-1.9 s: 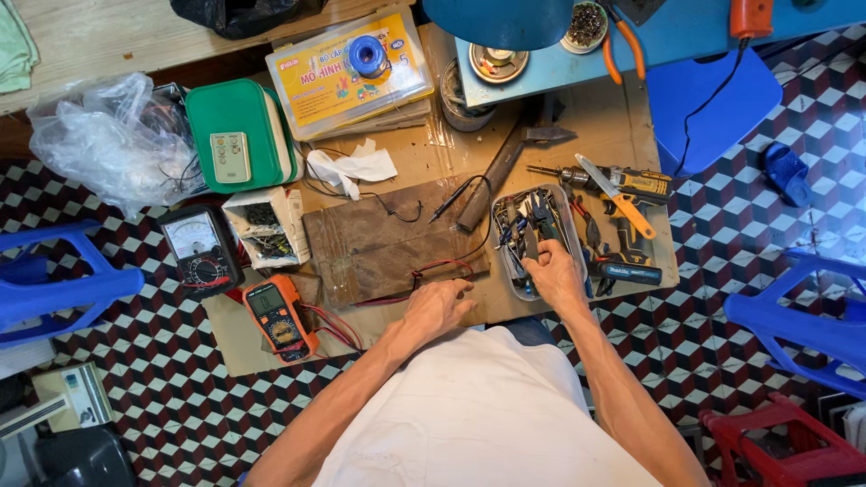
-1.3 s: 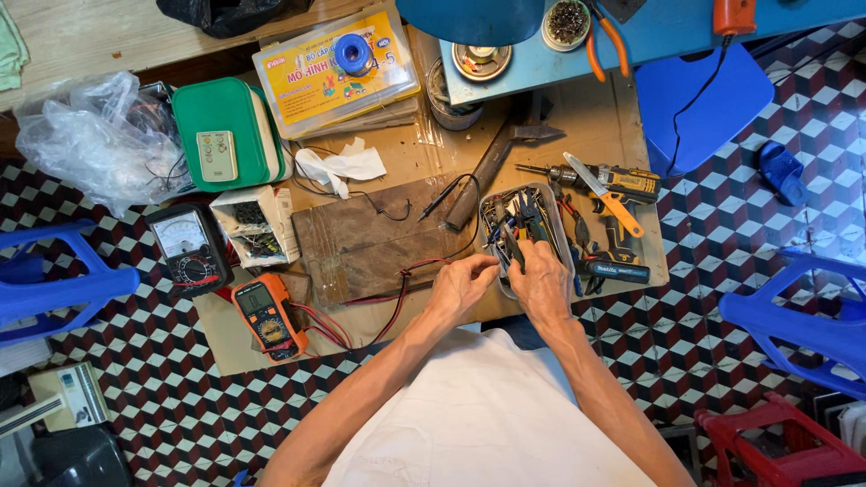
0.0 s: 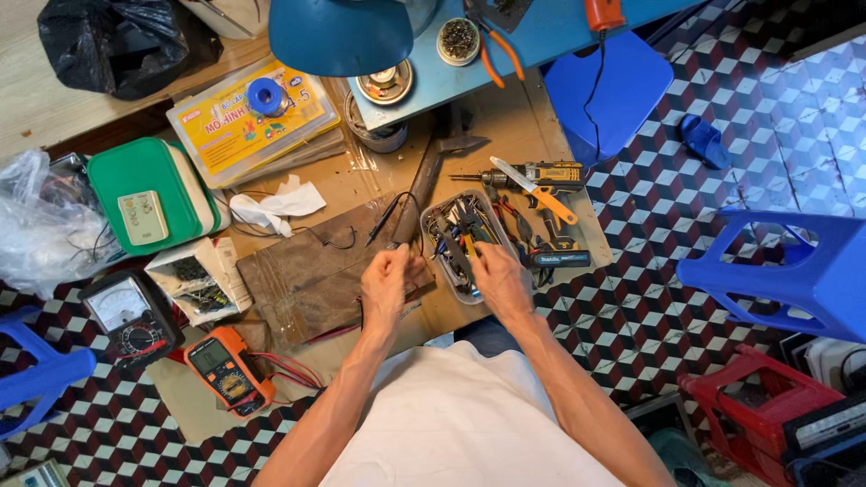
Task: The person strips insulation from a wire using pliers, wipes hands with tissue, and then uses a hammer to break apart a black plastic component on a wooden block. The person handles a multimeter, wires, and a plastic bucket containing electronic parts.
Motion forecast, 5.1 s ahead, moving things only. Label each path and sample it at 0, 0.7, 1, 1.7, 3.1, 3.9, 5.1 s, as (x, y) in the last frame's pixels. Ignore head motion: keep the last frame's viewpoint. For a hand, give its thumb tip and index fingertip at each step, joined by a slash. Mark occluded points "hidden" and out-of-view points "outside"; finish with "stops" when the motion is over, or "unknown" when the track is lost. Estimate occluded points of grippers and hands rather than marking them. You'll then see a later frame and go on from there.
orange-handled knife: (536, 192) (512, 199) (467, 264) stops
yellow and black cordless drill: (548, 189) (548, 189) (548, 189) (548, 189) (568, 155) (540, 127) (540, 127)
blue-handled pliers: (525, 241) (525, 241) (525, 241) (525, 241) (525, 241) (525, 241) (506, 240)
left hand: (402, 250)/(412, 259) (400, 295)/(409, 295) (414, 291)/(416, 292) (454, 290)/(450, 285) (453, 312)/(452, 310) (457, 315)/(456, 308) (469, 302)/(469, 283)
right hand: (477, 259)/(482, 249) (525, 227)/(532, 221) (478, 287)/(485, 276) (504, 235)/(511, 228) (544, 189)/(573, 179) (511, 271)/(529, 239) (500, 245)/(514, 240)

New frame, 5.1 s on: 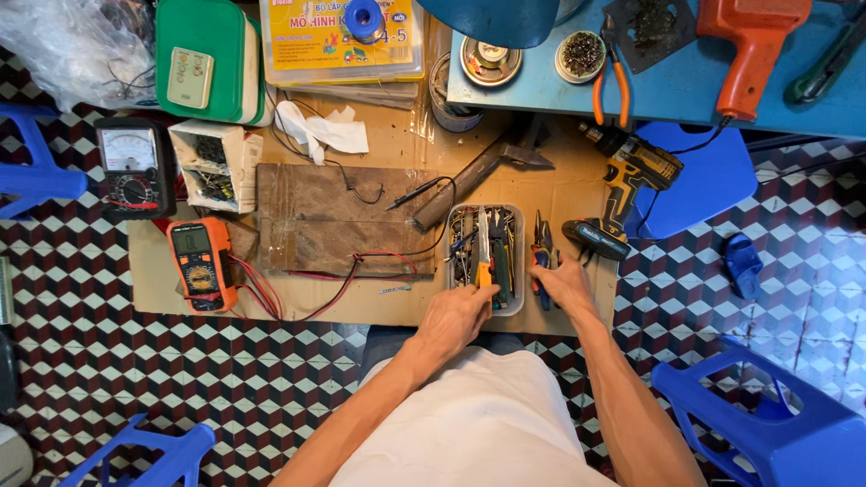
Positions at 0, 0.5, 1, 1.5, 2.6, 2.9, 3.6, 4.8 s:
orange-handled knife: (483, 261) (480, 251) (475, 260) (461, 254) (430, 238) stops
red-handled pliers: (539, 246) (533, 282) (500, 265) (471, 258) stops
blue-handled pliers: (545, 268) (544, 299) (508, 284) (495, 264) (436, 258) stops
red and black multimeter test leads: (357, 258) (357, 258) (357, 258) (357, 258) (350, 286) (317, 299) (219, 295) (242, 266)
left hand: (482, 311)/(491, 294) (478, 287)/(497, 251) (477, 305)/(457, 296) (465, 299)/(450, 300) (355, 289)/(349, 282) (300, 317)/(303, 298) (161, 270)/(189, 252) (214, 292)/(192, 255)
right hand: (534, 267)/(549, 268) (533, 300)/(530, 295) (499, 280)/(517, 278) (503, 277)/(514, 274) (386, 291)/(382, 304) (361, 232)/(349, 232) (206, 289)/(223, 283) (429, 284)/(438, 287)

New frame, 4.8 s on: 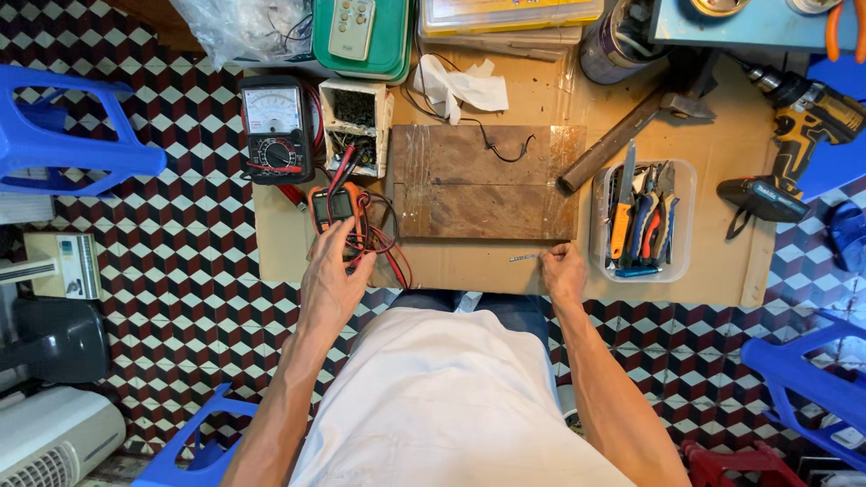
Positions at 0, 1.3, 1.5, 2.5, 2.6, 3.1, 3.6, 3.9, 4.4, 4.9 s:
red and black multimeter test leads: (365, 233) (346, 232) stops
small thin white stick: (545, 253) (506, 271) (469, 260) (447, 212) (452, 201) (414, 210) (433, 195) (468, 155) (539, 205) (656, 205)
left hand: (373, 257)/(348, 217) (503, 266)/(506, 276) (472, 259)/(476, 267) (451, 210)/(454, 205) (448, 198)/(454, 196) (409, 207)/(423, 209) (425, 190)/(433, 190) (461, 156)/(472, 162) (538, 200)/(537, 210) (545, 212)/(541, 225)
right hand: (545, 252)/(551, 255) (519, 296)/(524, 285) (549, 265)/(555, 252) (514, 208)/(520, 204) (501, 188)/(507, 180) (446, 150)/(443, 148) outside (522, 131)/(483, 152) (555, 192)/(545, 193) (678, 185)/(664, 188)

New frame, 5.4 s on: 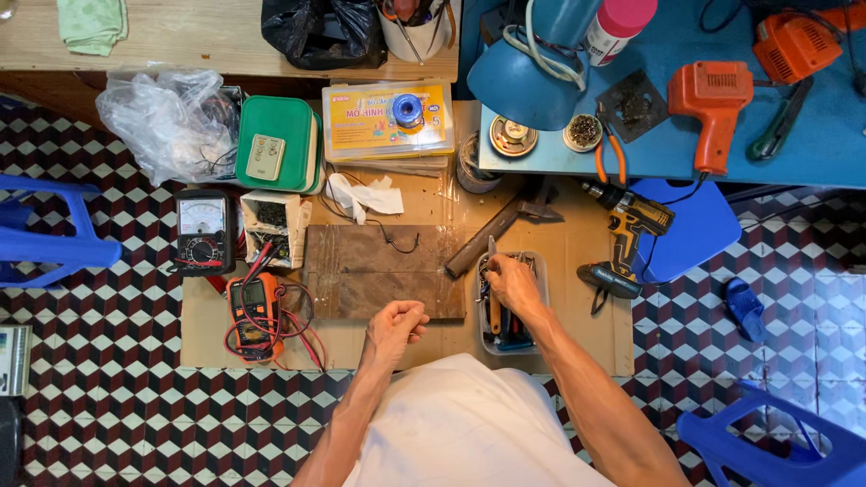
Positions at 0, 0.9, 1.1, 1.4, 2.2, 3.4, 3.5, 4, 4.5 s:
left hand: (417, 307)/(420, 305) (416, 287)/(422, 285) (421, 278)/(429, 293) (427, 268)/(431, 265) (453, 293)/(458, 310) outside outside outside outside
right hand: (489, 270)/(491, 263) (476, 239)/(481, 227) (475, 231)/(479, 224) (563, 176)/(572, 167) (505, 222)/(504, 219) outside outside outside outside

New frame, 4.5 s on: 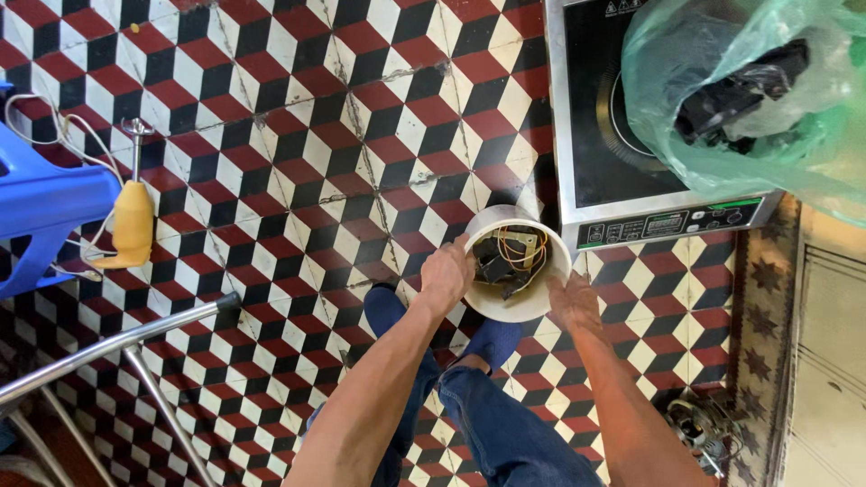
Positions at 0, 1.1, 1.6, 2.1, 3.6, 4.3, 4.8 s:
white plastic bucket: (513, 266) outside outside outside outside stops
black plastic component: (498, 266) (498, 266) (498, 266) (498, 266) outside outside outside
thin orange and yellow wires: (521, 248) (521, 248) (521, 248) (521, 248) outside outside outside
left hand: (469, 258)/(465, 240) outside outside outside outside outside outside
right hand: (551, 278)/(562, 277) outside outside outside outside outside outside

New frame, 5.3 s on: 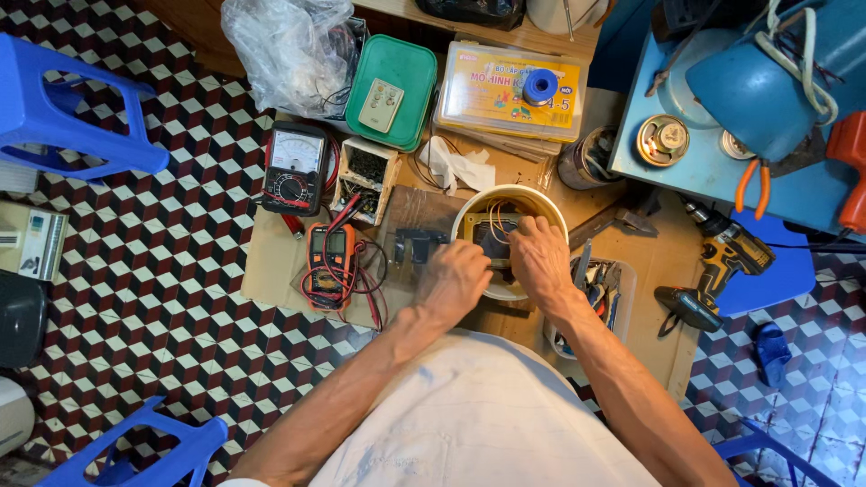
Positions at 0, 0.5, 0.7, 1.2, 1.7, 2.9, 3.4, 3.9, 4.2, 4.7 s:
transformer with square brass frame: (490, 235) (507, 240) (508, 242) (523, 247) (402, 246) stops
thin orange and yellow wires: (502, 219) (533, 199) (552, 188) (564, 203) (543, 214) (526, 199) (549, 217) stops
left hand: (486, 274)/(484, 268) (481, 256)/(500, 209) (482, 261)/(505, 211) (506, 283)/(522, 208) (416, 262)/(387, 227) (504, 276)/(493, 247) (534, 272)/(493, 204) (521, 267)/(493, 203) (516, 259)/(492, 205) (511, 255)/(506, 196)
right hand: (513, 242)/(514, 240) (555, 166)/(550, 166) (613, 164)/(596, 159) (620, 203)/(604, 198) (611, 219)/(602, 219) (565, 223)/(560, 185) (590, 260)/(603, 238) (583, 281)/(592, 260) (587, 295)/(596, 274) (586, 313)/(596, 294)

